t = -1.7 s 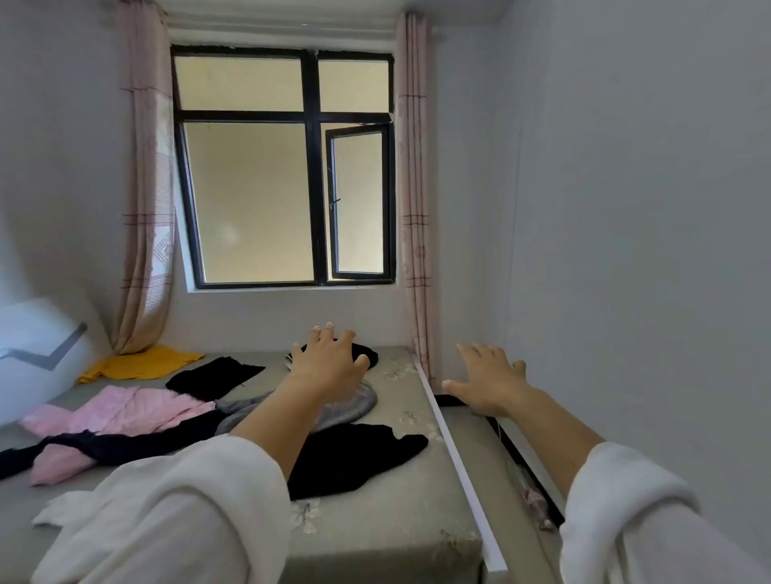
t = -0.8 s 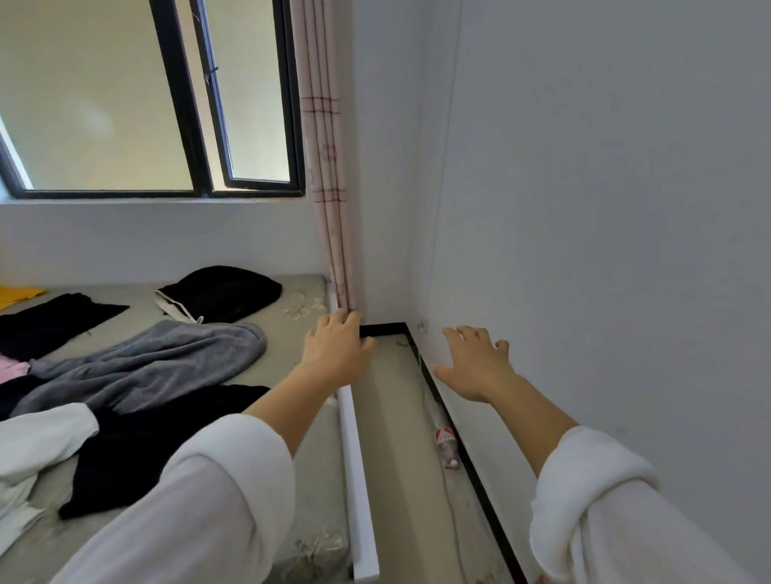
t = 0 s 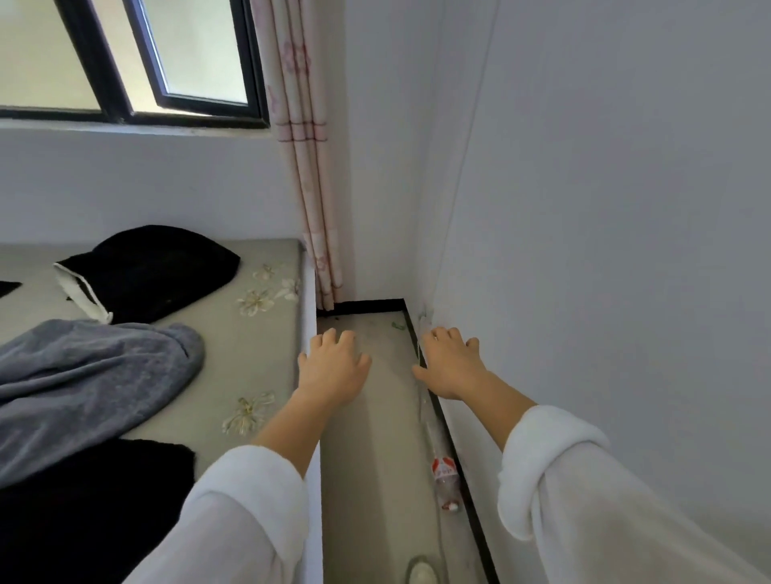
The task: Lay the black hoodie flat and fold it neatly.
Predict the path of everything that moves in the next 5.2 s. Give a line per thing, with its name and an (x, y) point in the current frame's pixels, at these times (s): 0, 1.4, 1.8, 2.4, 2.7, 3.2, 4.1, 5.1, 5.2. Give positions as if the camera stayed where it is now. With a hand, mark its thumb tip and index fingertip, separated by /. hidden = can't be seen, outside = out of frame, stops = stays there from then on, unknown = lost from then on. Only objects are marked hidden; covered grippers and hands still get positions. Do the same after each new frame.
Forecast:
black hoodie with cream hood: (151, 272) (151, 272) (151, 272) (174, 259) (186, 241) (221, 266) (156, 235) (207, 293) (206, 296)
left hand: (361, 352)/(349, 335) (205, 273)/(192, 279) (219, 266)/(196, 256) (217, 244)/(217, 246) (145, 252)/(150, 261) (168, 249)/(178, 253) (43, 139)/(45, 153) (258, 313)/(265, 312) (243, 318)/(253, 314)
right hand: (412, 361)/(423, 336) (242, 248)/(238, 242) (236, 251)/(236, 249) (190, 234)/(187, 238) (231, 232)/(224, 240) (256, 223)/(240, 225) (174, 138)/(177, 138) (273, 261)/(275, 265) (261, 265)/(256, 270)

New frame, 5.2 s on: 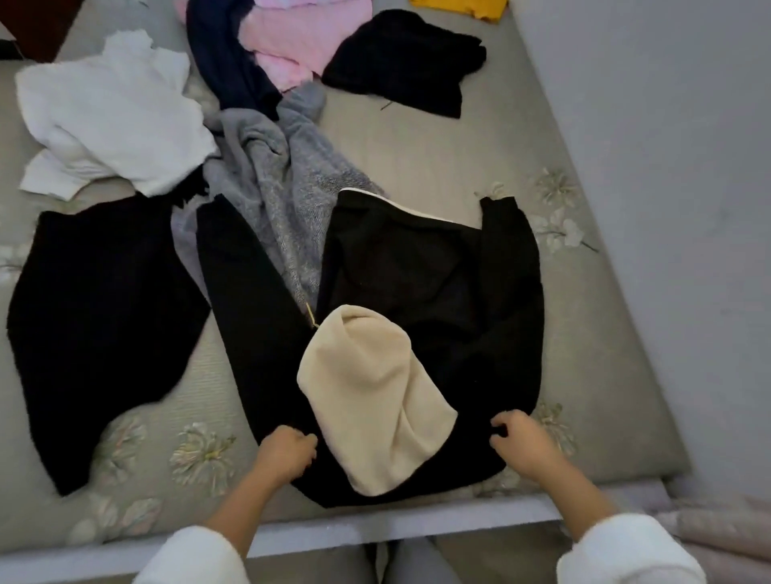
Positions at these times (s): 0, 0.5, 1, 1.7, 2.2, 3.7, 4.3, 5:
black hoodie with cream hood: (404, 343) (402, 334) (415, 347) (440, 351) (444, 343) (428, 279) (426, 290) (441, 333)
left hand: (311, 438)/(313, 459) (361, 361)/(360, 374) (391, 395)/(401, 394) (428, 379)/(422, 364) (429, 337)/(418, 312) (340, 181)/(343, 182) (377, 232)/(371, 210) (420, 368)/(403, 333)
right hand: (492, 434)/(491, 418) (509, 404)/(505, 383) (584, 406)/(596, 398) (616, 463)/(624, 470) (543, 342)/(551, 331) (556, 233)/(545, 235) (495, 275)/(503, 268) (562, 368)/(578, 370)

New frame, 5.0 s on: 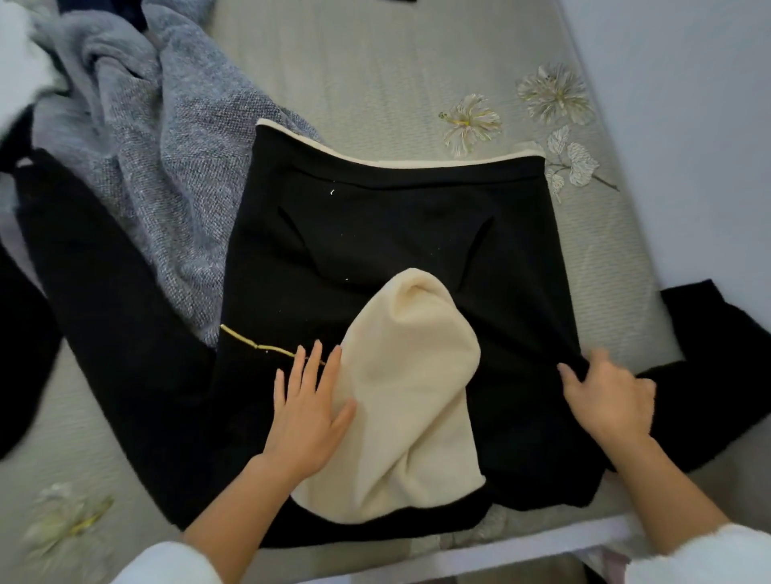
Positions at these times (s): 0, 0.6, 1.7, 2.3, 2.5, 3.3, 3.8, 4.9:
black hoodie with cream hood: (392, 331) (395, 340) (422, 348) (445, 369) (458, 378) (422, 350) (406, 362) (394, 375)
left hand: (357, 392)/(333, 340) (358, 444)/(328, 411) (538, 509)/(525, 441) (585, 539)/(598, 475) (593, 548)/(610, 481) (471, 516)/(468, 466) (228, 473)/(166, 474) (80, 373)/(82, 361)
right hand: (566, 368)/(589, 369) (559, 534)/(544, 481) (708, 418)/(703, 432) (761, 431)/outside outside (510, 437)/(517, 384) (405, 482)/(410, 418) (315, 504)/(316, 431)

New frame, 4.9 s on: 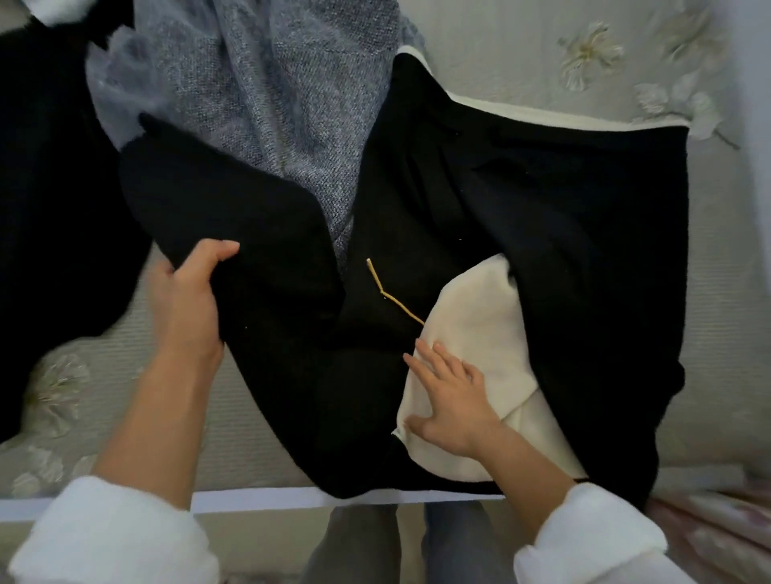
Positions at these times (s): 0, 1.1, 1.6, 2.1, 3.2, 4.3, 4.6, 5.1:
black hoodie with cream hood: (500, 301) (503, 284) (503, 284) (503, 284) (539, 368) (527, 336) (527, 336) (522, 347)
left hand: (233, 240)/(233, 230) (471, 376)/(451, 322) (363, 470)/(403, 403) (388, 456)/(453, 413) (457, 295)/(463, 273) (515, 316)/(493, 270) (485, 305)/(479, 271) (402, 321)/(369, 315)
right hand: (403, 411)/(404, 348) (521, 336)/(523, 282) (569, 459)/(563, 402) (592, 528)/(571, 441) (719, 342)/(715, 321) (595, 287)/(600, 253) (615, 291)/(616, 252) (640, 344)/(654, 343)

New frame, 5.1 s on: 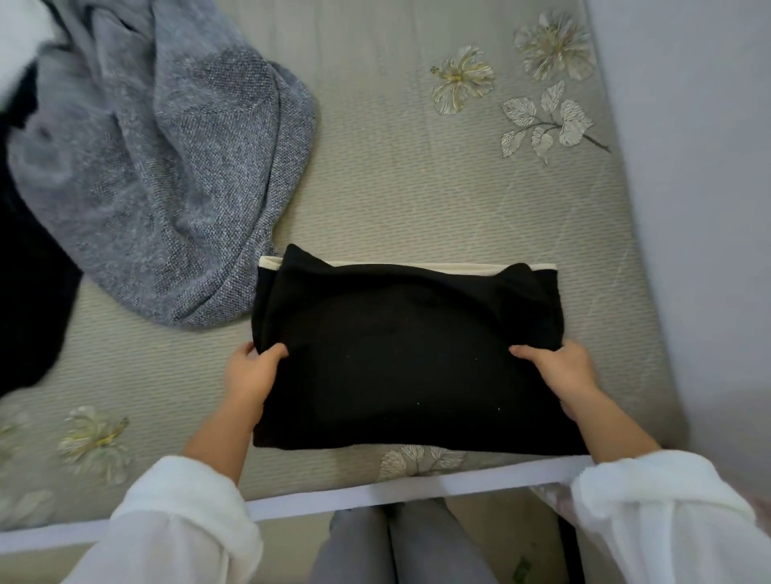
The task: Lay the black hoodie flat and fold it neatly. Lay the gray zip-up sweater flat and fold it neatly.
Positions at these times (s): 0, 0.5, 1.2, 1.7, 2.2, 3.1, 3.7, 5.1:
black hoodie with cream hood: (410, 359) (529, 310) (567, 288) stops
gray knit zip-up sweater: (169, 163) (169, 163) (169, 163) (169, 163) (169, 163) (156, 220) (59, 214) (89, 250)
left hand: (287, 348)/(266, 343) (438, 213)/(427, 231) (573, 349)/(573, 279) (508, 324)/(507, 273) (205, 353)/(183, 319) (90, 254)/(68, 263) unknown
right hand: (508, 347)/(529, 344) (646, 371)/(662, 369) (605, 358)/(647, 332) (564, 350)/(586, 330) (280, 334)/(292, 314) (127, 404)/(85, 385) unknown

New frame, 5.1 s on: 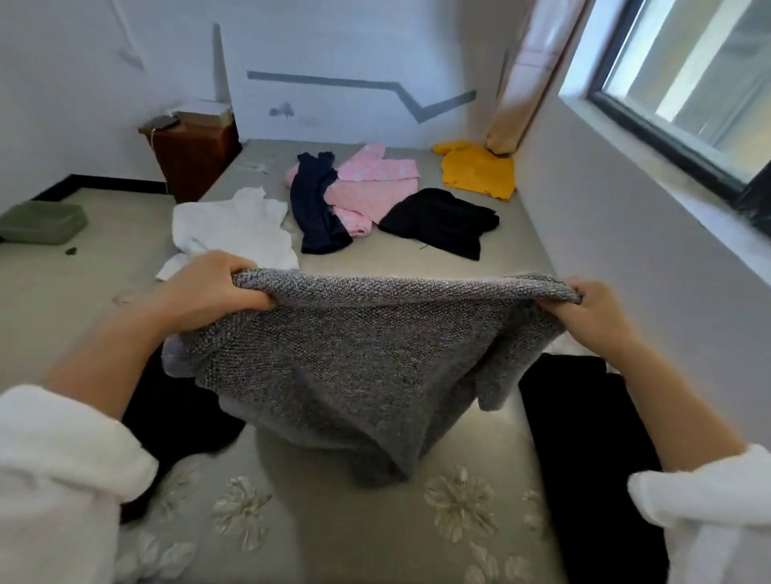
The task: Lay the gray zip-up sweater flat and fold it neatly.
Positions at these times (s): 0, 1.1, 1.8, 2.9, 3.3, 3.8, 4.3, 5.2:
gray knit zip-up sweater: (367, 355) (381, 193) (378, 402) (365, 433) (360, 441) (346, 445) (353, 412) (367, 443)
left hand: (284, 306)/(270, 302) (232, 84)/(223, 76) (274, 481)/(260, 476) (341, 511)/(330, 506) (365, 487)/(368, 477) (385, 486)/(396, 493) (434, 364)/(441, 374) (386, 335)/(377, 321)
right hand: (530, 300)/(551, 315) (528, 149)/(529, 136) (489, 466)/(479, 451) (433, 540)/(437, 533) (427, 477)/(447, 463) (422, 489)/(411, 483) (445, 482)/(440, 478) (391, 468)/(390, 463)

